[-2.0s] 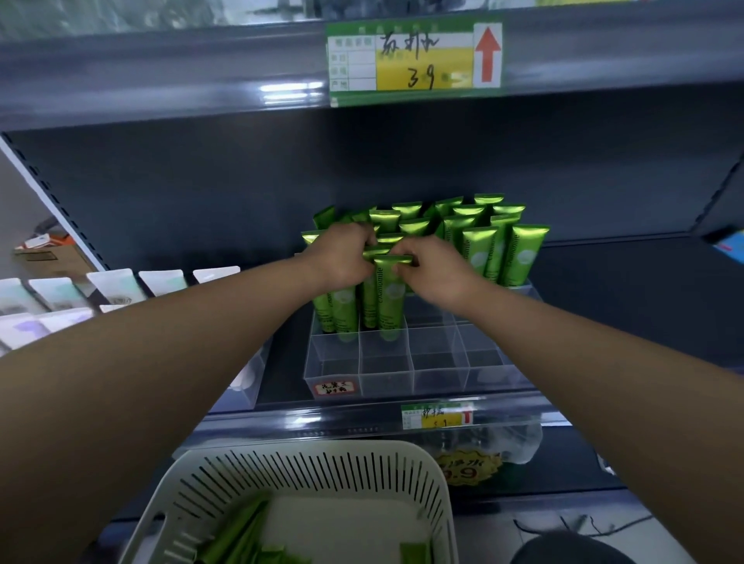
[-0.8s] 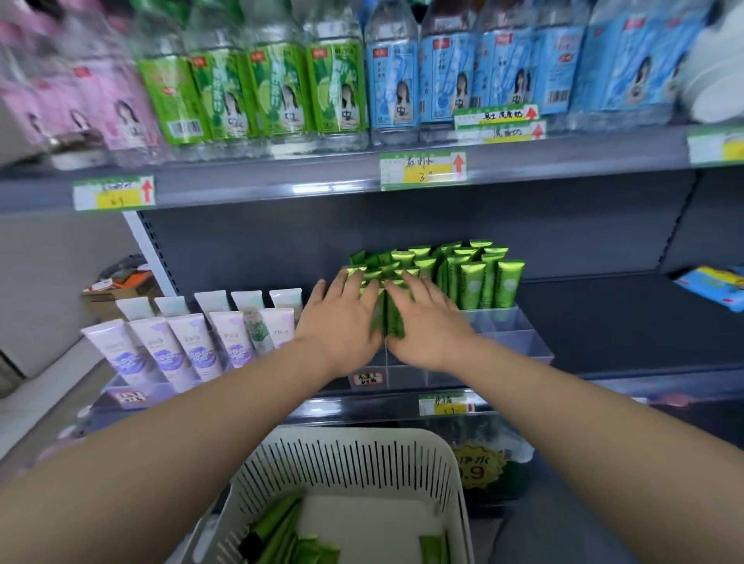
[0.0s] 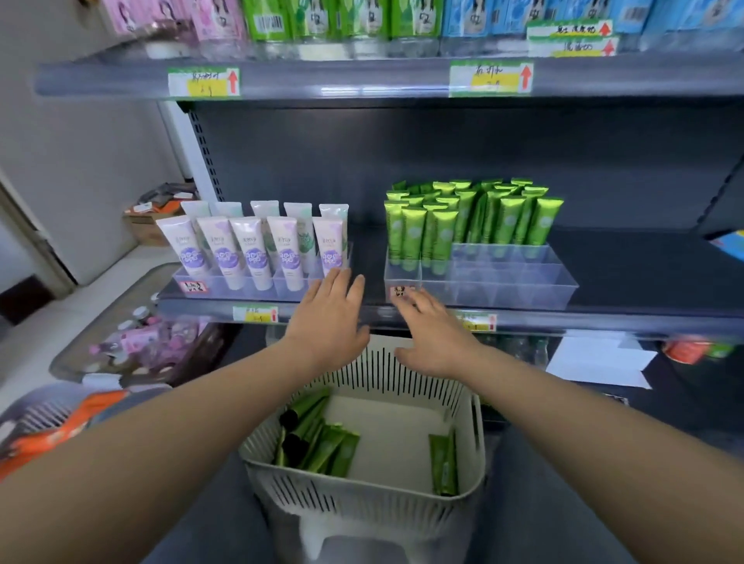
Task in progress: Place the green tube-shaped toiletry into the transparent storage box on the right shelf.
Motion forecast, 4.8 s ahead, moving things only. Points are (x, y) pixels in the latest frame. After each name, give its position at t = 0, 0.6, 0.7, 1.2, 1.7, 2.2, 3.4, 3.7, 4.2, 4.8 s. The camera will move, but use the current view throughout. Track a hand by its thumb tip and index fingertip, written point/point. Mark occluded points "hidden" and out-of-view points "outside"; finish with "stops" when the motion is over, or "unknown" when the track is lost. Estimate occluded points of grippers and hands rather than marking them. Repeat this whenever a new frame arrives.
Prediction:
green tube with black cap: (324, 449) (324, 449) (324, 449) (324, 449) (313, 463) (311, 464) (365, 370) (396, 335) (451, 272) (480, 210)
green tube with black cap: (344, 455) (344, 455) (344, 455) (344, 455) (334, 469) (339, 467) (399, 375) (434, 342) (485, 284) (511, 210)
left hand: (370, 320)/(361, 267) (349, 383)/(340, 364) (345, 391)/(337, 377) (339, 421)/(333, 424) (331, 432)/(329, 432) (331, 436)/(328, 430) (364, 343)/(372, 338) (393, 303)/(402, 299) (448, 239)/(452, 227) (476, 183)/(479, 173)
right hand: (392, 349)/(391, 287) (391, 410)/(394, 380) (386, 418)/(388, 395) (353, 445)/(362, 425) (336, 455)/(349, 435) (341, 463)/(359, 439) (399, 362)/(402, 360) (434, 319)/(437, 319) (489, 258)/(487, 262) (521, 184)/(517, 180)

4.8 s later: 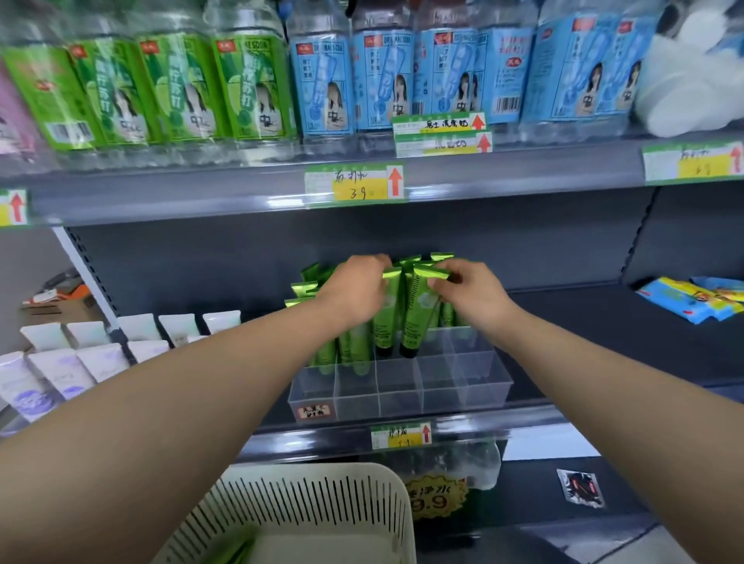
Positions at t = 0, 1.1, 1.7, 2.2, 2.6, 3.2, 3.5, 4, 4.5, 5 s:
green tube with black cap: (386, 312) (385, 331) (381, 325) stops
green tube with black cap: (420, 310) (402, 329) stops
left hand: (380, 277)/(385, 262) (377, 303)/(389, 288) (380, 312)/(394, 280) (353, 346)/(362, 288) (309, 417)/(315, 341) (260, 535)/(260, 453) (264, 555)/(268, 505) outside/(260, 548) outside outside
right hand: (429, 276)/(426, 270) (403, 304)/(400, 300) (394, 318)/(403, 280) (356, 361)/(373, 297) (313, 416)/(333, 334) (288, 539)/(304, 445) (308, 563)/(307, 516) outside/(341, 561) outside outside

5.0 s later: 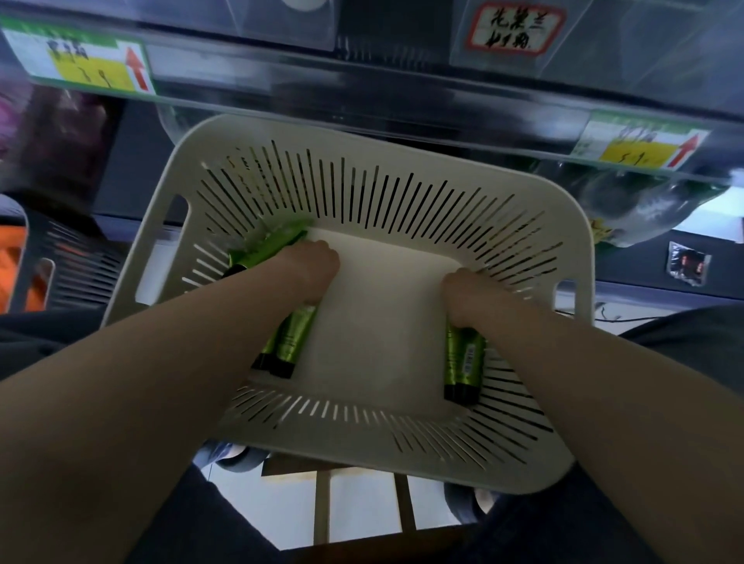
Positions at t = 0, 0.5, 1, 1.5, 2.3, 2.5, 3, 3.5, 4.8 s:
green tube with black cap: (294, 336) (290, 347) (294, 343) (313, 339) (474, 289) (598, 255) outside hidden outside
green tube with black cap: (471, 362) (471, 362) (444, 349) (437, 347) (594, 300) (697, 265) outside hidden outside
left hand: (310, 293)/(321, 270) (313, 304)/(318, 278) (312, 294)/(317, 282) (324, 295)/(336, 279) (445, 193)/(463, 156) (539, 122)/(571, 87) outside unknown
right hand: (457, 319)/(456, 302) (453, 321)/(453, 299) (434, 328)/(434, 294) (430, 316)/(426, 300) (554, 227)/(573, 208) (669, 170)/(666, 141) outside unknown

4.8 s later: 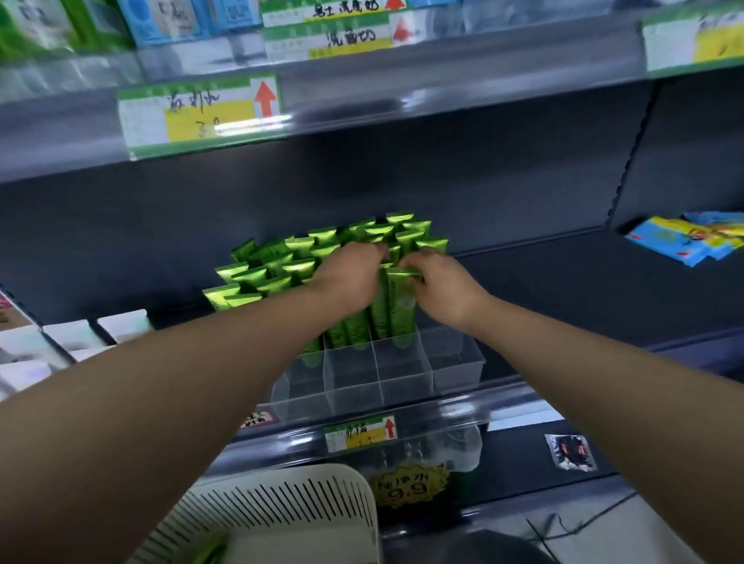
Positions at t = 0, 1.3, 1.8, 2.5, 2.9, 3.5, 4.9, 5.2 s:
left hand: (369, 271)/(387, 249) (317, 343)/(321, 268) (234, 442)/(221, 345) outside/(153, 498) outside/(171, 528) outside/(185, 563) (212, 559)/(206, 562) (210, 557)/(200, 563)
right hand: (409, 279)/(397, 266) (339, 347)/(348, 270) (246, 453)/(255, 348) outside/(245, 488) outside/(285, 528) outside outside outside

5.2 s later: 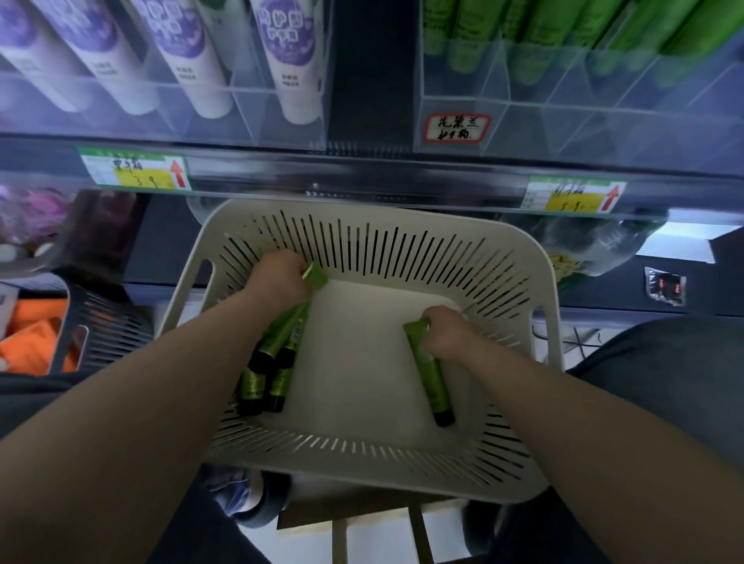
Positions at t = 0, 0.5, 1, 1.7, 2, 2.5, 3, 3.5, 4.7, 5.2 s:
green tube with black cap: (285, 322) (341, 332) (433, 319) outside outside outside outside outside hidden outside
green tube with black cap: (430, 372) (404, 356) (490, 321) outside outside outside outside outside hidden outside
left hand: (314, 285)/(303, 287) (357, 297)/(354, 301) (418, 253)/(422, 246) outside outside outside outside outside outside outside
right hand: (426, 344)/(420, 329) (412, 324)/(399, 311) (496, 276)/(483, 247) outside outside outside outside outside outside outside

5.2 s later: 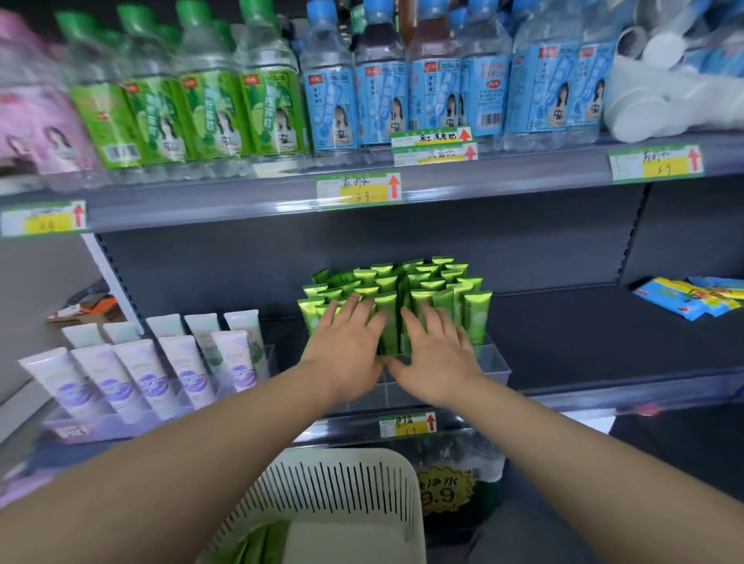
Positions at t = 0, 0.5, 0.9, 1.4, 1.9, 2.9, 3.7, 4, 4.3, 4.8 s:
green tube with black cap: (255, 545) (255, 545) (255, 545) (255, 545) (255, 545) outside outside outside outside (264, 553)
green tube with black cap: (276, 542) (276, 542) (276, 542) (276, 542) (276, 542) outside outside (304, 563) outside (323, 547)
left hand: (385, 353)/(387, 300) (301, 433)/(298, 369) (257, 511)/(258, 444) (225, 559)/(230, 518) (245, 544)/(247, 541) (255, 537)/(256, 542) (264, 543)/(261, 542) (271, 548)/(268, 546) (267, 544)/(270, 542) (275, 517)/(277, 511)
right hand: (386, 353)/(402, 301) (301, 433)/(322, 368) (272, 520)/(295, 448) (264, 561)/(284, 505) outside/(282, 532) outside/(295, 533) outside/(296, 544) outside/(308, 552) outside/(302, 550) (308, 521)/(304, 530)

